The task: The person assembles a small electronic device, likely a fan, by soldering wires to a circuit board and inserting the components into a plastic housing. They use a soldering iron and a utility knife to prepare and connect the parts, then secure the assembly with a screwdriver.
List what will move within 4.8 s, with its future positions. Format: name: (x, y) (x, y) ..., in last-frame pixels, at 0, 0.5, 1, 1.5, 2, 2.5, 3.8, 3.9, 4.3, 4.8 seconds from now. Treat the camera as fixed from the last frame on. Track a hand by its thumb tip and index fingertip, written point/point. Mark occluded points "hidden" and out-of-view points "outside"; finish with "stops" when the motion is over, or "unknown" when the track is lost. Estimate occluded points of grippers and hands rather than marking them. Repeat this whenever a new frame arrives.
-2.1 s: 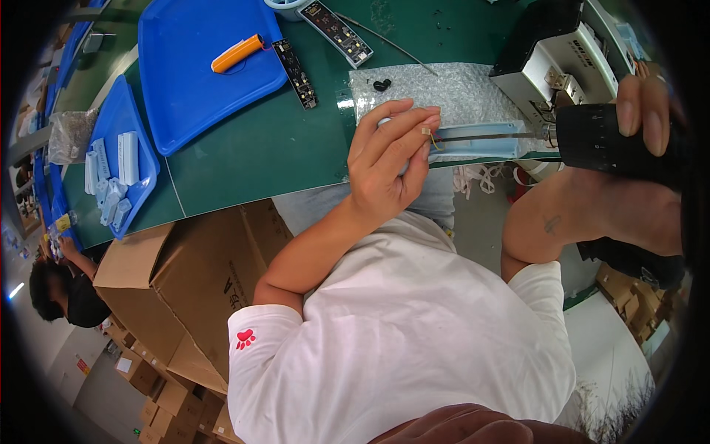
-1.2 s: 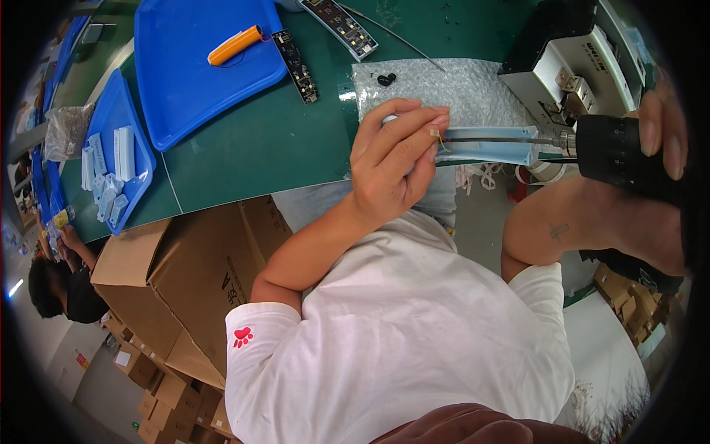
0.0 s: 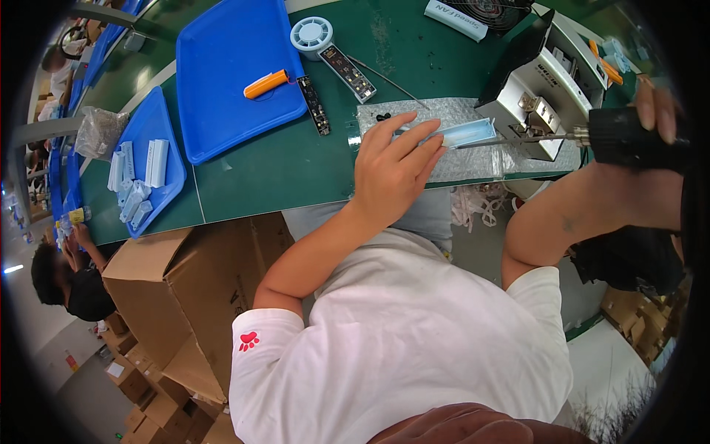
black electric screwdriver: (635, 138) (605, 119) (658, 196) (645, 124) hidden hidden hidden hidden hidden hidden
round light blue fan head: hidden hidden hidden (415, 158) (384, 149) (379, 160) (396, 154) (395, 156) (395, 161) (374, 164)
light blue fan handle housing: (466, 134) (466, 152) (475, 154) (471, 158) (447, 121) (446, 91) (425, 25) stops
left hand: (435, 150)/(438, 137) (437, 154)/(436, 138) (454, 133)/(457, 124) (509, 80)/(510, 32) (415, 168)/(393, 119) (405, 180)/(387, 129) (426, 173)/(409, 116) (428, 174)/(408, 116) (421, 179)/(398, 124) (396, 182)/(379, 135)

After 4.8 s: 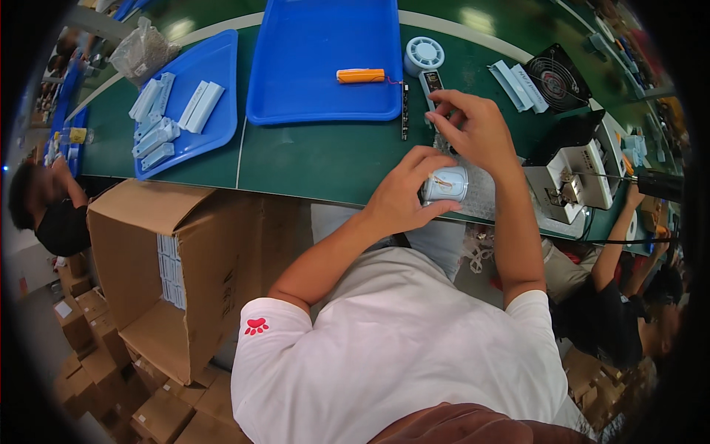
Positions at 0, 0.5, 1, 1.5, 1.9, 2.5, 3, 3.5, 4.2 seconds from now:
round light blue fan head: (446, 185) (378, 175) (384, 175) (397, 182) (395, 183) (386, 198) (458, 230) (455, 217) (445, 203)
light blue fan handle housing: (509, 87) (509, 87) (499, 76) (513, 90) stops
light blue fan handle housing: (207, 109) (207, 109) (207, 109) (207, 109) (201, 117) (515, 185) (501, 152) (488, 149) (506, 165)
left hand: (450, 207)/(451, 163) (379, 160)/(383, 156) (376, 151)/(392, 157) (413, 169)/(410, 162) (423, 185)/(424, 157) (391, 169)/(402, 170) (474, 215)/(471, 223) (473, 204)/(475, 210) (464, 213)/(457, 192)
right hand: (428, 119)/(429, 97) (393, 118)/(398, 82) (498, 87)/(511, 73) (271, 82)/(253, 74) (220, 107)/(213, 102) (522, 187)/(510, 151) (514, 145)/(491, 131) (499, 142)/(486, 123) (490, 169)/(511, 132)

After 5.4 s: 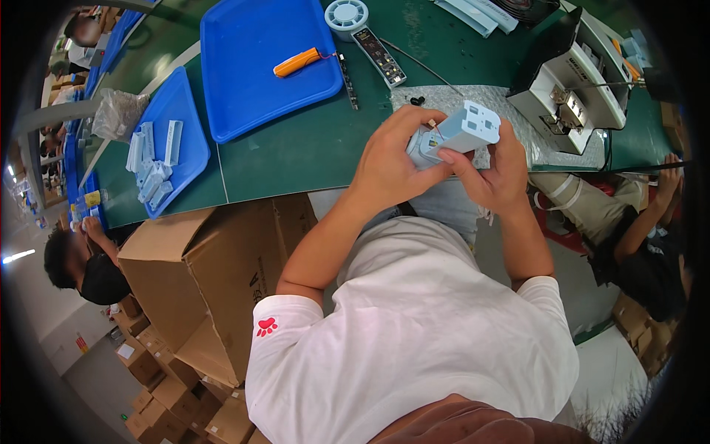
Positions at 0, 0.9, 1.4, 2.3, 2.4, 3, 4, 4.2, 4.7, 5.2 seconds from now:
light blue fan handle housing: (464, 130) (460, 133) (461, 141) (456, 159) (455, 158) (453, 168) stops
left hand: (451, 165)/(442, 123) (452, 157)/(436, 126) (447, 164)/(441, 128) (452, 160)/(440, 137) (451, 159)/(441, 136) (450, 157)/(438, 134) (452, 159)/(437, 137) stops
right hand: (439, 157)/(457, 113) (440, 156)/(462, 118) (440, 161)/(458, 127) (447, 171)/(452, 140) (448, 171)/(452, 140) (447, 173)/(452, 143) (451, 174)/(456, 147) (450, 174)/(456, 148) (446, 179)/(454, 150) (438, 182)/(454, 147)

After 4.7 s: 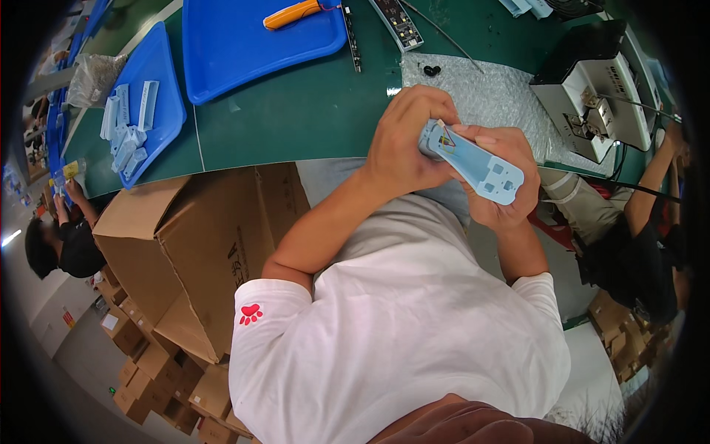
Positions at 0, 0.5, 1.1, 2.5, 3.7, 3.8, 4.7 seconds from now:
round light blue fan head: (430, 139) (429, 137) (427, 135) (428, 136) (442, 138) (447, 132) (273, 167)
light blue fan handle housing: (477, 164) (478, 164) (479, 165) (482, 163) (510, 172) (533, 160) (353, 123)
left hand: (464, 150)/(451, 119) (465, 149)/(451, 118) (463, 141)/(451, 113) (464, 142)/(455, 114) (464, 152)/(450, 117) (464, 148)/(454, 111) (245, 161)/(257, 150)
right hand: (458, 165)/(475, 136) (449, 168)/(477, 132) (449, 178)/(474, 133) (452, 177)/(477, 132) (467, 179)/(491, 146) (495, 162)/(525, 127) (365, 136)/(351, 115)

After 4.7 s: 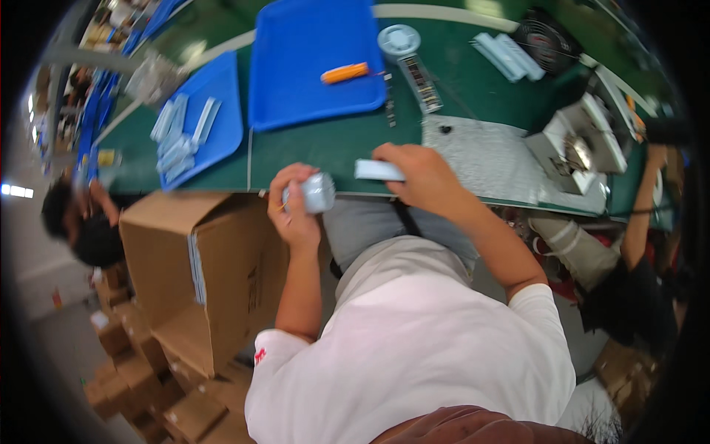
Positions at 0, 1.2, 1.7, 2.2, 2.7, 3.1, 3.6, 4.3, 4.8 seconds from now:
round light blue fan head: (314, 193) (334, 152) (337, 153) (351, 147) (355, 149) (355, 143) (399, 153) (395, 155) (390, 153)
light blue fan handle housing: (380, 170) (381, 170) (506, 64) (476, 41) (483, 62) (488, 78) stops
light blue fan handle housing: (206, 121) (206, 121) (206, 121) (206, 121) (201, 117) (450, 123) (471, 138) (463, 144) (450, 160)
left hand: (293, 184)/(303, 177) (336, 139)/(333, 136) (338, 139)/(335, 135) (359, 142)/(348, 136) (371, 149)/(343, 122) (378, 153)/(349, 127) (408, 172)/(413, 148) (406, 170)/(409, 146) (411, 162)/(400, 139)
right hand: (389, 180)/(381, 161) (393, 180)/(383, 162) (498, 77)/(509, 57) (460, 37)/(458, 11) (213, 109)/(198, 110) (454, 139)/(463, 107) (480, 140)/(481, 106) (467, 154)/(472, 112) (452, 171)/(457, 134)

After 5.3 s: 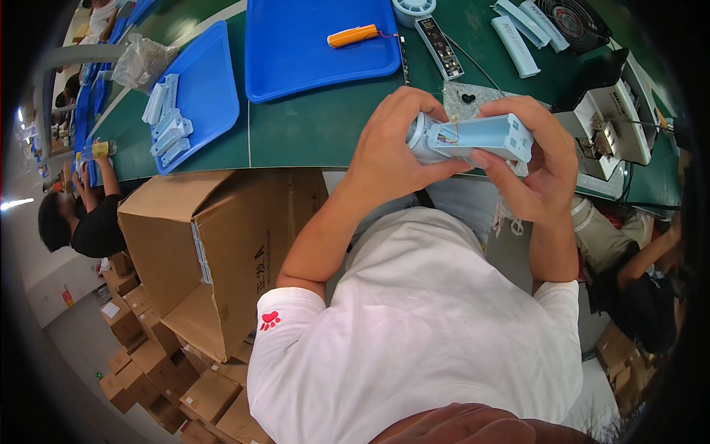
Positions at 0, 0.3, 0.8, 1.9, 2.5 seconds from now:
round light blue fan head: (422, 137) (426, 145) (430, 148) (435, 156) (436, 158)
light blue fan handle housing: (480, 138) (481, 147) (487, 160) (484, 173) (478, 175)
left hand: (455, 160)/(438, 115) (457, 166)/(443, 128) (466, 172)/(450, 128) (463, 164)/(457, 136) (467, 165)/(455, 137)
right hand: (478, 153)/(488, 106) (473, 165)/(479, 124) (482, 175)/(488, 135) (475, 192)/(488, 150) (477, 194)/(475, 149)

